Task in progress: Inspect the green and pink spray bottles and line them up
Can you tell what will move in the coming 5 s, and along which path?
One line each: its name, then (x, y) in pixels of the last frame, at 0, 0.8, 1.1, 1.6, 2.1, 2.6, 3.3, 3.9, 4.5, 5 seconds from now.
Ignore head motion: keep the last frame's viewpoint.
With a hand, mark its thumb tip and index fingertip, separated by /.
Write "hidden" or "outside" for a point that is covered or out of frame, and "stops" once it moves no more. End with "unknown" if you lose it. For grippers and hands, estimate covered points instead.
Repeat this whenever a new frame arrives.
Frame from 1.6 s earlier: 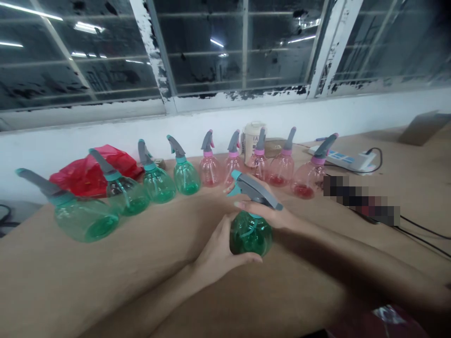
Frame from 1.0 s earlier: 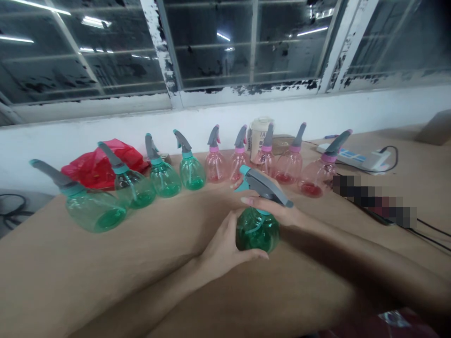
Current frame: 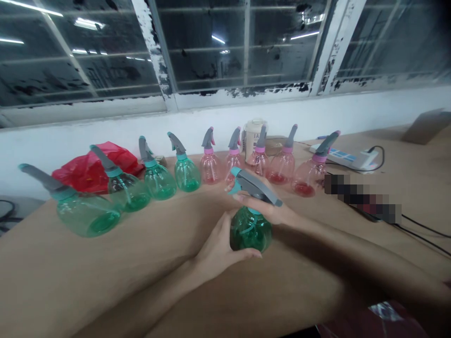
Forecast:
green spray bottle with grey trigger: (251, 219) (251, 219) (251, 220) (251, 220) (251, 220) (252, 220) (252, 219) (251, 220) (231, 217) (129, 231)
left hand: (261, 254)/(244, 212) (261, 257)/(244, 212) (262, 257)/(245, 212) (262, 258)/(245, 210) (263, 259)/(246, 210) (263, 259)/(248, 211) (262, 258)/(246, 210) (262, 258)/(244, 208) (247, 246)/(225, 204) unknown
right hand: (237, 198)/(233, 190) (238, 202)/(233, 188) (237, 199)/(233, 191) (236, 198)/(240, 200) (236, 202)/(237, 193) (237, 203)/(234, 190) (235, 199)/(239, 201) (236, 201)/(232, 191) (206, 200)/(211, 187) (116, 273)/(132, 236)

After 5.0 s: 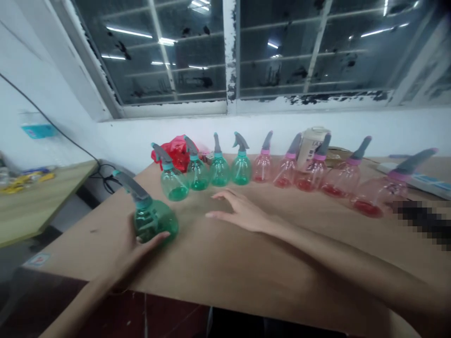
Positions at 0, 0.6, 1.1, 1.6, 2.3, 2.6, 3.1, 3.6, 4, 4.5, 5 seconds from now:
green spray bottle with grey trigger: (209, 196) (139, 189) (141, 192) (143, 189) stops
green spray bottle with grey trigger: (173, 178) (170, 181) (176, 184) (223, 201) (284, 203) (289, 204) (290, 204) (287, 204) (282, 202) (282, 205) (284, 207)
right hand: (210, 218)/(212, 199) (156, 165)/(170, 154) (161, 163)/(170, 162) (216, 180)/(223, 175) (293, 182)/(294, 179) (301, 204)/(302, 172) (286, 200)/(287, 167) (279, 187)/(275, 170) (275, 184)/(271, 174) (275, 185)/(275, 172) (279, 184)/(279, 183)

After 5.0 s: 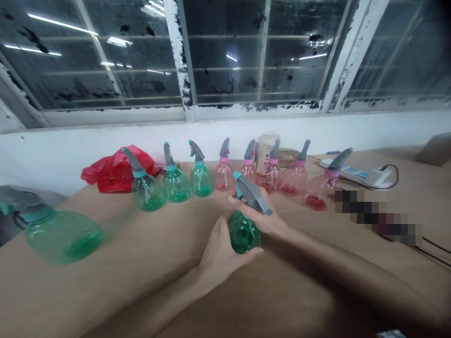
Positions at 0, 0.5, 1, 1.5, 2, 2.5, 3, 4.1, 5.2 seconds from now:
right hand: (232, 201)/(233, 199) (230, 201)/(229, 190) (231, 203)/(230, 190) (228, 202)/(233, 198) (230, 203)/(231, 189) (231, 204)/(230, 189) (229, 203)/(231, 196) (231, 204)/(236, 196) (231, 204)/(233, 193)

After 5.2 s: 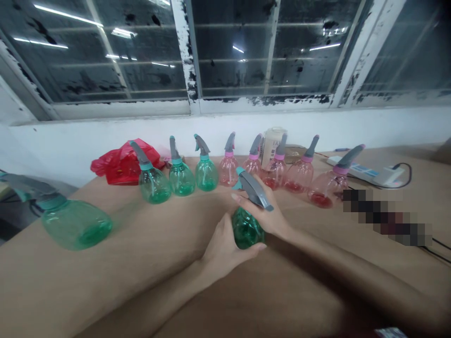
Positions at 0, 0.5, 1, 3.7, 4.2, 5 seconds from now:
green spray bottle with grey trigger: (248, 218) (249, 218) (249, 219) (111, 199) stops
green spray bottle with grey trigger: (153, 179) (153, 179) (153, 179) (146, 186) (150, 195) (261, 218)
left hand: (261, 246)/(242, 213) (262, 246)/(244, 208) (262, 246)/(242, 209) (62, 256)/(15, 236) (41, 319)/(14, 307) (276, 247)/(262, 209)
right hand: (235, 198)/(238, 187) (235, 199)/(236, 186) (235, 199)/(236, 188) (131, 171)/(154, 162) (138, 173)/(152, 177) (259, 212)/(263, 195)

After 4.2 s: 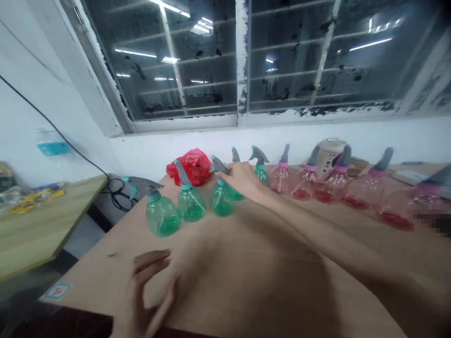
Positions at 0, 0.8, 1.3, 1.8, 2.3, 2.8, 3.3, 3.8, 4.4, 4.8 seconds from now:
green spray bottle with grey trigger: (221, 192) (353, 224) (342, 215) (344, 214) (343, 215) stops
left hand: (175, 274)/(164, 260) (364, 255)/(337, 215) (337, 245)/(323, 209) (339, 245)/(322, 209) (336, 244)/(318, 209) (340, 246)/(323, 210) (343, 247)/(324, 210) (342, 248)/(323, 209) (344, 250)/(324, 210) (345, 250)/(326, 211)
right hand: (219, 173)/(225, 178) (346, 217)/(343, 201) (320, 196)/(313, 184) (323, 198)/(315, 187) (321, 196)/(324, 196) (323, 198)/(319, 187) (324, 198)/(315, 187) (323, 196)/(317, 189) (324, 199)/(317, 189) (325, 199)/(318, 188)

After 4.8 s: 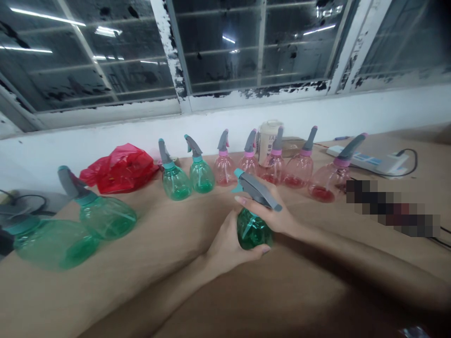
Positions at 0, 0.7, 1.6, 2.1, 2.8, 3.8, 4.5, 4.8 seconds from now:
left hand: (266, 248)/(253, 208) (267, 250)/(250, 204) (269, 251)/(251, 204) (270, 252)/(252, 205) (270, 252)/(253, 207) (269, 252)/(252, 205) (270, 255)/(255, 209) (271, 259)/(251, 208)
right hand: (239, 201)/(235, 187) (244, 204)/(235, 194) (241, 201)/(233, 190) (240, 202)/(234, 191) (239, 202)/(234, 189) (239, 201)/(234, 193) (239, 202)/(235, 192) (245, 225)/(245, 211)

